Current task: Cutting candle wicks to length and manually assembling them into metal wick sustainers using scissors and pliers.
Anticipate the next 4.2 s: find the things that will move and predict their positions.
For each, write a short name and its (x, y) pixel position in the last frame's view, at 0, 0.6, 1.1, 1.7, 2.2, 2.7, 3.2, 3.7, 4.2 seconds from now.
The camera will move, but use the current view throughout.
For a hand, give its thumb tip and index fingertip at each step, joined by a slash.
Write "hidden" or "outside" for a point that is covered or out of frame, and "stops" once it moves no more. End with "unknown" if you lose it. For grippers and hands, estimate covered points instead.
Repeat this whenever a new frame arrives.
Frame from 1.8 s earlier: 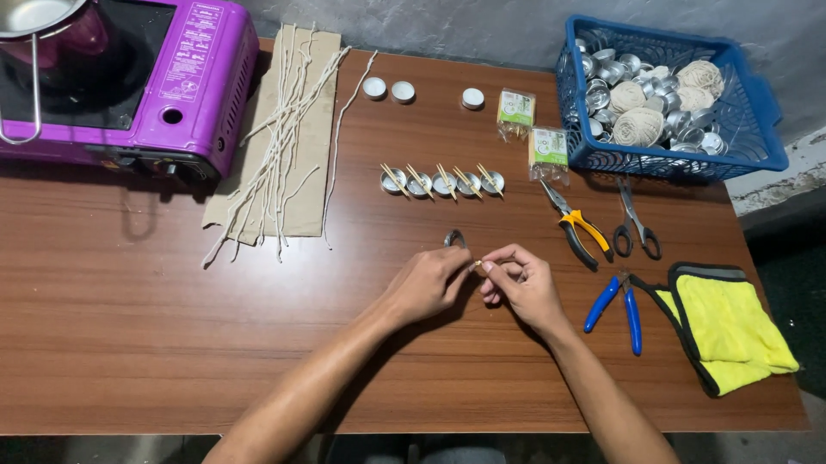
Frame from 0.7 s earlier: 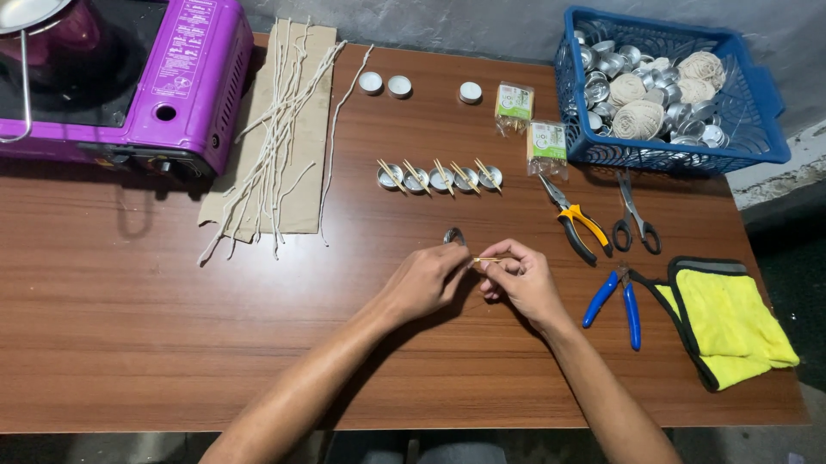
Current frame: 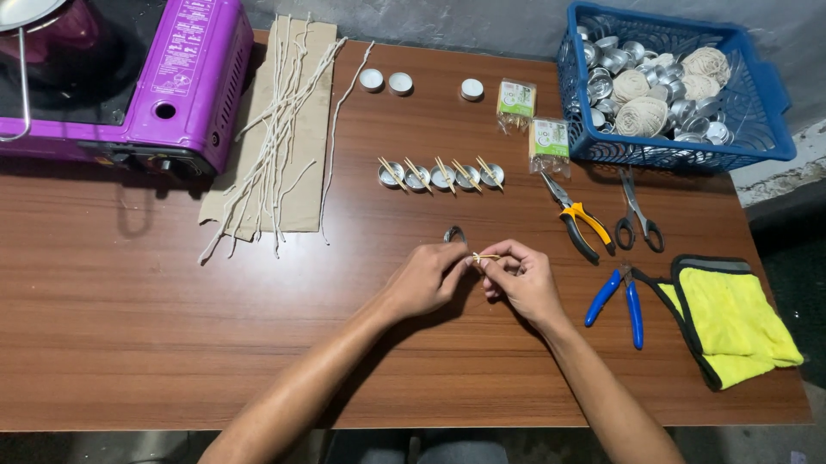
pair of toothpicks with wick: (478, 256) (476, 256) (471, 250) (478, 285) (484, 286) (485, 288) (487, 287) (483, 267) (475, 255)
coil of thin wire: (454, 236) (455, 236) (451, 235) (482, 278) (495, 285) (486, 267) (484, 268) (485, 286) (479, 300)
left hand: (469, 262)/(464, 272) (467, 257)/(456, 274) (466, 254)/(458, 268) (464, 272)/(475, 266) (464, 292)/(466, 293) (468, 294)/(471, 295) (471, 290)/(475, 292) (464, 275)/(460, 284) (459, 271)/(459, 279)
right hand: (480, 264)/(479, 254) (479, 263)/(476, 254) (484, 266)/(490, 237) (499, 272)/(494, 268) (492, 263)/(487, 260) (497, 269)/(486, 266) (483, 284)/(479, 270) (478, 274)/(476, 274) (489, 273)/(482, 267)

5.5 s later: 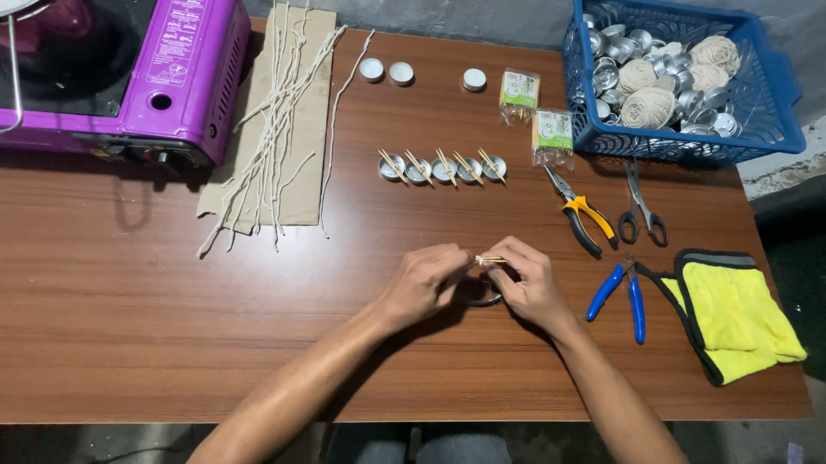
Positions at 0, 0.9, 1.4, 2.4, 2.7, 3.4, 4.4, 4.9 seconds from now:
coil of thin wire: (483, 293) (490, 284) (491, 274) (490, 243) stops
blue-handled wire cutters: (622, 290) (622, 290) (622, 290) (616, 282) (625, 280) (528, 272) stops
right hand: (481, 263)/(476, 264) (501, 263)/(493, 260) (495, 259)/(486, 258) (598, 291)/(619, 308) (621, 300)/(623, 299) (533, 269)/(531, 291) (527, 271)/(536, 294) (524, 271)/(532, 296)

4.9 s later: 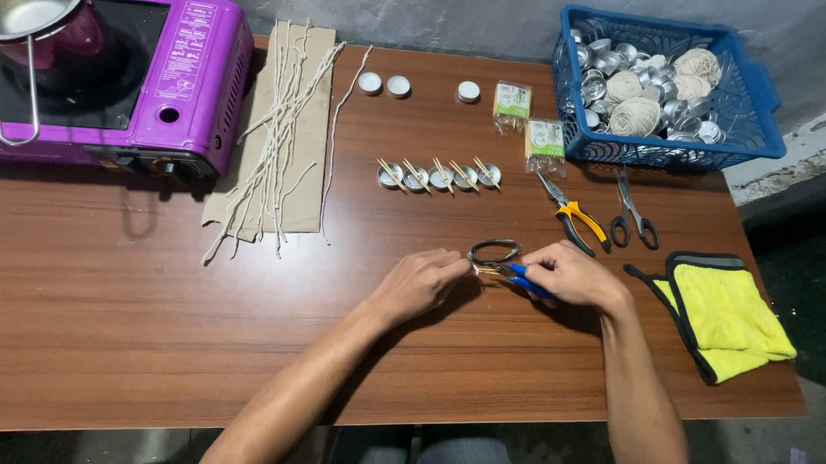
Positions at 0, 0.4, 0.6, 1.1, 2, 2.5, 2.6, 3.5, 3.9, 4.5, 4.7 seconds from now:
pair of toothpicks with wick: (479, 271) (477, 269) (476, 266) (466, 254) (469, 257) stops
coil of thin wire: (494, 251) (504, 247) (533, 235) (532, 224) stops
blue-handled wire cutters: (525, 277) (539, 266) (549, 246) (594, 254) (625, 273) stops
right hand: (523, 275)/(531, 299) (540, 264)/(547, 286) (549, 252)/(556, 272) (591, 260)/(606, 268) (534, 270)/(527, 271) (481, 257)/(478, 254) (481, 258)/(479, 254) (481, 269)/(482, 268) (478, 265)/(481, 265) stops

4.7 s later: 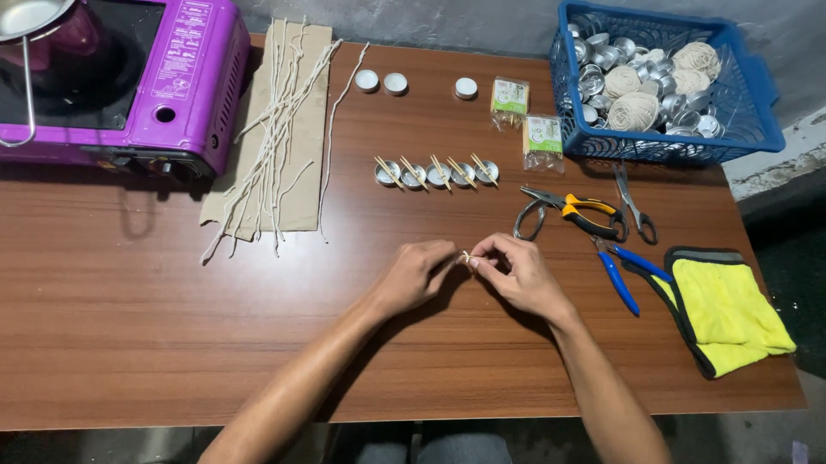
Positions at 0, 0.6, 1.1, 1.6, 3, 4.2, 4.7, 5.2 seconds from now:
pair of toothpicks with wick: (466, 258) (466, 256) (465, 256) (459, 243) (455, 236) (445, 225) stops
coil of thin wire: (529, 220) (529, 220) (529, 220) (542, 231) (517, 220) stops
empty aluminium tealight cup: hidden hidden hidden hidden hidden (570, 146) (491, 203) (495, 197)
left hand: (455, 261)/(464, 265) (457, 255)/(450, 268) (455, 256)/(448, 270) (447, 245)/(444, 257) (443, 238)/(443, 252) (430, 228)/(436, 243) stops
right hand: (475, 263)/(475, 260) (473, 258)/(468, 256) (472, 256)/(466, 254) (564, 218)/(574, 209) (592, 100)/(594, 91) (582, 143)/(577, 136) (505, 197)/(505, 192) (525, 199)/(523, 185)

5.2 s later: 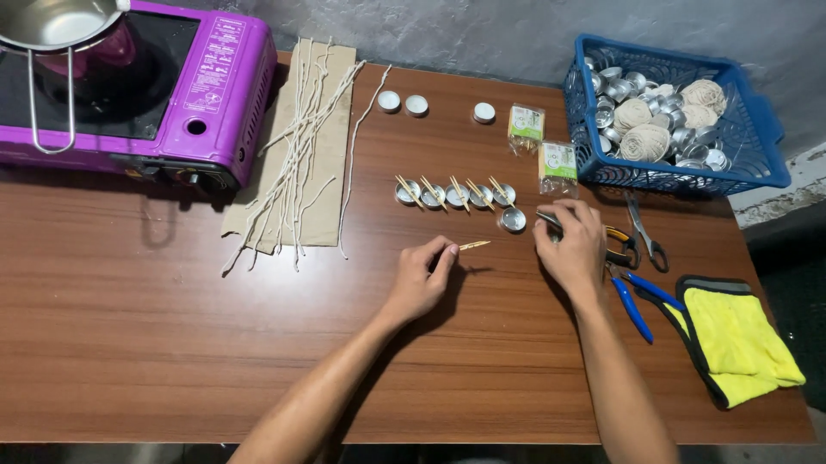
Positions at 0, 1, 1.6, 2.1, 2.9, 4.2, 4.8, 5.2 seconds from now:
pair of toothpicks with wick: (466, 246) (466, 247) (469, 250) (477, 260) (508, 223) stops
right hand: (541, 224)/(541, 211) (516, 237)/(514, 235) (507, 244)/(503, 235) (492, 262)/(489, 257) (525, 232)/(524, 227) (525, 235)/(527, 223) (531, 237)/(541, 220) (524, 235)/(529, 224)

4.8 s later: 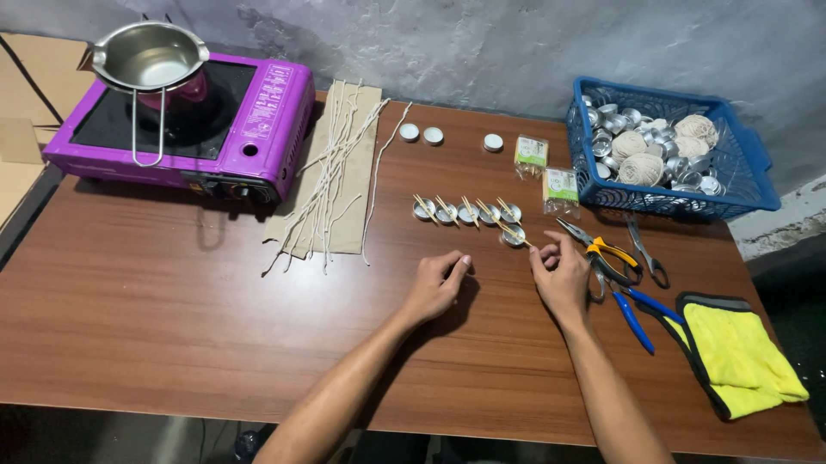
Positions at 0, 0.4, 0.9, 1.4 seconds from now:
right hand: (536, 250)/(544, 235) (530, 250)/(534, 239) stops

